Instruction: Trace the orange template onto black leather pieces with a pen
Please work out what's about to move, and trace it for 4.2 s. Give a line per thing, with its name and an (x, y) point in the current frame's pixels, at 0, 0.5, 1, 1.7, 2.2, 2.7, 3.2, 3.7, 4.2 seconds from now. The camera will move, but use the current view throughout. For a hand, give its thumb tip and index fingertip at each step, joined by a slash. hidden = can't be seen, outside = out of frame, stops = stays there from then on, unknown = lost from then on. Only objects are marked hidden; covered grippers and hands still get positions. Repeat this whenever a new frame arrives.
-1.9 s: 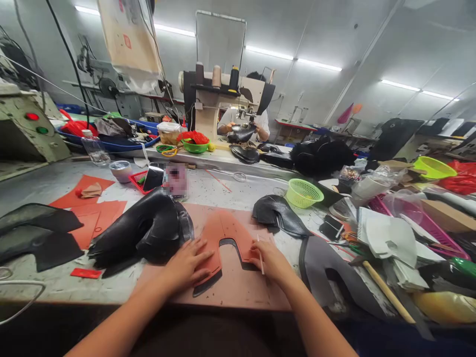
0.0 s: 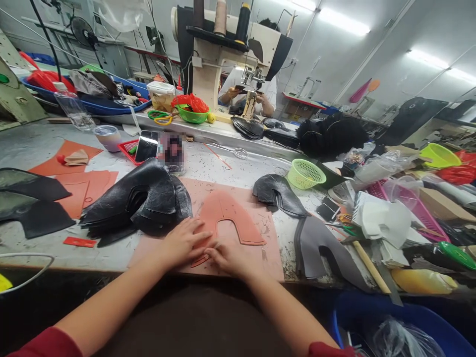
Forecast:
orange U-shaped template: (222, 209) (222, 208) (222, 209) (223, 204) (224, 206) (225, 204) (224, 198) (284, 180) (339, 180)
thin white pen: (251, 235) (242, 233) (252, 238) (265, 245) (276, 235) (259, 222) (244, 210) (295, 189) (362, 214)
black leather piece: (147, 180) (147, 180) (147, 180) (147, 180) (147, 180) (147, 180) (147, 180) (143, 190) (137, 185)
left hand: (206, 248)/(210, 236) (205, 248)/(210, 235) (205, 247)/(209, 235) (232, 229)/(233, 219) (240, 234)/(243, 221) (239, 234)/(243, 221) (239, 225)/(238, 220) (111, 185)/(110, 187) (115, 179)/(103, 174)
right hand: (208, 249)/(206, 257) (234, 231)/(230, 239) (215, 241)/(214, 250) (259, 243)/(254, 241) (268, 231)/(260, 231) (262, 230)/(261, 236) (236, 209)/(238, 205) (290, 187)/(293, 186) (353, 199)/(350, 200)

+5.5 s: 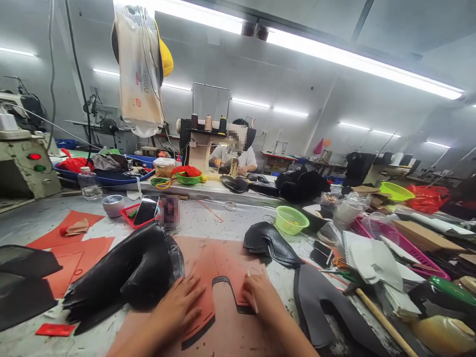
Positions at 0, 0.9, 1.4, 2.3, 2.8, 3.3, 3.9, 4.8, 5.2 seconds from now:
orange U-shaped template: (219, 264) (223, 268) (223, 267) (222, 265) (224, 266) (223, 264) (222, 264) (224, 262) (222, 253)
thin white pen: (252, 292) (269, 311) (242, 309) (240, 314) (256, 316) (271, 318) (279, 311) (258, 276) (247, 265)
left hand: (197, 308)/(205, 289) (205, 315)/(212, 295) (205, 317)/(212, 297) (208, 313)/(213, 296) (208, 314)/(210, 296) (243, 301)/(248, 284) (244, 300)/(248, 283) (241, 300)/(243, 284) (229, 284)/(231, 285)
right hand: (247, 290)/(243, 290) (258, 308)/(255, 306) (233, 304)/(228, 315) (229, 305)/(227, 314) (248, 291)/(243, 296) (264, 309)/(258, 309) (270, 298)/(261, 294) (254, 270)/(253, 271) (240, 258)/(241, 257)

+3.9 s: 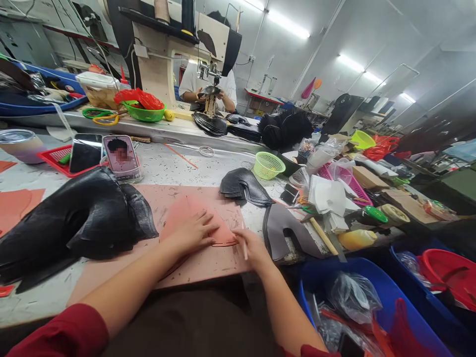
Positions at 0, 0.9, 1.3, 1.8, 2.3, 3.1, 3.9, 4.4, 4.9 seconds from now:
orange U-shaped template: (190, 213) (192, 211) (186, 204) (242, 174) (288, 174) (189, 213) stops
thin white pen: (244, 245) (227, 220) (216, 213) (255, 178) (311, 201) (213, 216) (237, 243) stops
black leather piece: (91, 196) (91, 196) (91, 196) (83, 196) (70, 197) (195, 226) hidden hidden hidden
left hand: (213, 240)/(218, 226) (210, 240)/(213, 228) (195, 233)/(197, 234) unknown
right hand: (237, 237)/(229, 234) (223, 216)/(222, 216) (209, 207)/(209, 206) (252, 176)/(253, 177) (301, 188)/(299, 188) (208, 213)/(206, 214) (226, 243)/(227, 242) (226, 240)/(221, 235) (168, 264)/(166, 272)

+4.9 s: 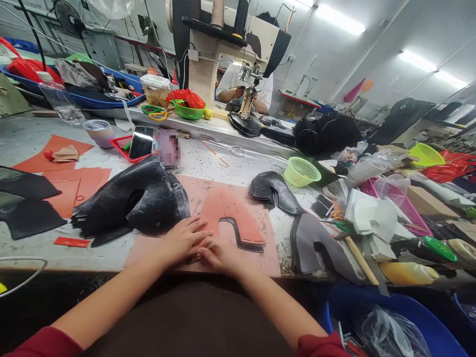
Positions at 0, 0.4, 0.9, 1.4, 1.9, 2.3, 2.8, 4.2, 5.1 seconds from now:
orange U-shaped template: (224, 206) (224, 205) (223, 200) (224, 200) (224, 200) (225, 202) (274, 162) (224, 210) (223, 209)
thin white pen: (266, 241) (266, 239) (264, 245) (285, 236) (267, 220) (255, 210) (303, 171) (264, 254) (262, 243)
left hand: (205, 245)/(211, 235) (210, 237)/(210, 232) (239, 232)/(245, 222) (239, 231)/(245, 222) (239, 232)/(244, 222) (238, 230)/(241, 220) (205, 218)/(203, 210) (203, 238)/(210, 226) (203, 239)/(209, 226)
right hand: (203, 246)/(201, 253) (255, 235)/(251, 232) (257, 240)/(253, 238) (276, 231)/(267, 228) (256, 231)/(253, 237) (249, 208)/(249, 208) (290, 171)/(291, 171) (254, 249)/(252, 249) (204, 251)/(201, 256)

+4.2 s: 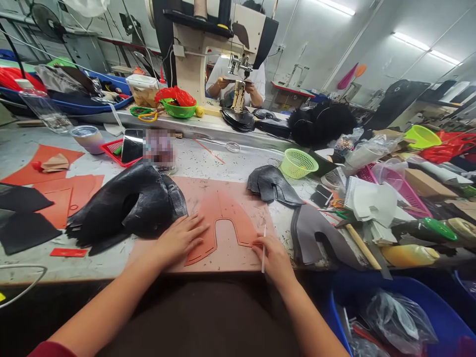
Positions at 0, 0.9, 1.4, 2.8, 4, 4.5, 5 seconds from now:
orange U-shaped template: (222, 208) (220, 207) (220, 208) (220, 203) (279, 166) (328, 175) (307, 159)
thin white pen: (264, 249) (262, 238) (260, 233) hidden (295, 178) (361, 210) (355, 219)
black leather piece: (139, 184) (139, 184) (139, 184) (139, 184) (129, 194) (121, 184) (216, 208)
left hand: (202, 238)/(208, 226) (202, 239)/(208, 226) (204, 233)/(207, 227) (238, 231)/(241, 221) (95, 188)/(99, 196) (98, 186)/(97, 186) (204, 212)/(204, 196)
right hand: (254, 245)/(252, 245) (203, 252)/(201, 256) (251, 232)/(247, 233) (254, 233)/(251, 239) (290, 175)/(290, 176) (345, 201)/(345, 201) (318, 193)/(317, 193)

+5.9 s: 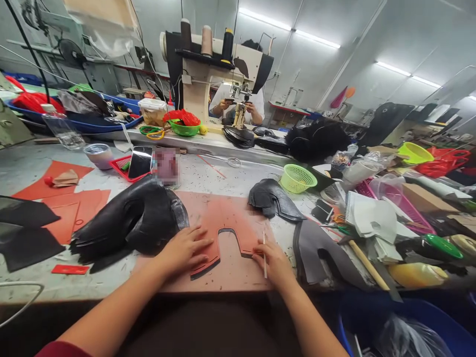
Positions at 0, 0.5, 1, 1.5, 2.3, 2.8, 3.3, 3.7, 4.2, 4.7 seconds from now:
thin white pen: (265, 254) (265, 257) (256, 256) (261, 258) (268, 261) (271, 257) (264, 251) (269, 250) (274, 248) (267, 242)
left hand: (205, 256)/(212, 241) (206, 260)/(212, 245) (207, 261)/(212, 245) (206, 260)/(212, 246) (218, 247)/(216, 239) (240, 244)/(244, 232) (239, 244)/(243, 232) (239, 249)/(242, 234) (239, 244)/(243, 232) (240, 244)/(243, 231)
right hand: (254, 255)/(252, 251) (254, 255)/(253, 252) (246, 248)/(238, 245) (200, 267)/(194, 276) (262, 257)/(256, 253) (267, 249)/(259, 246) (257, 246)/(253, 252) (251, 247)/(248, 254) (264, 242)/(264, 241) (263, 246)/(265, 244)

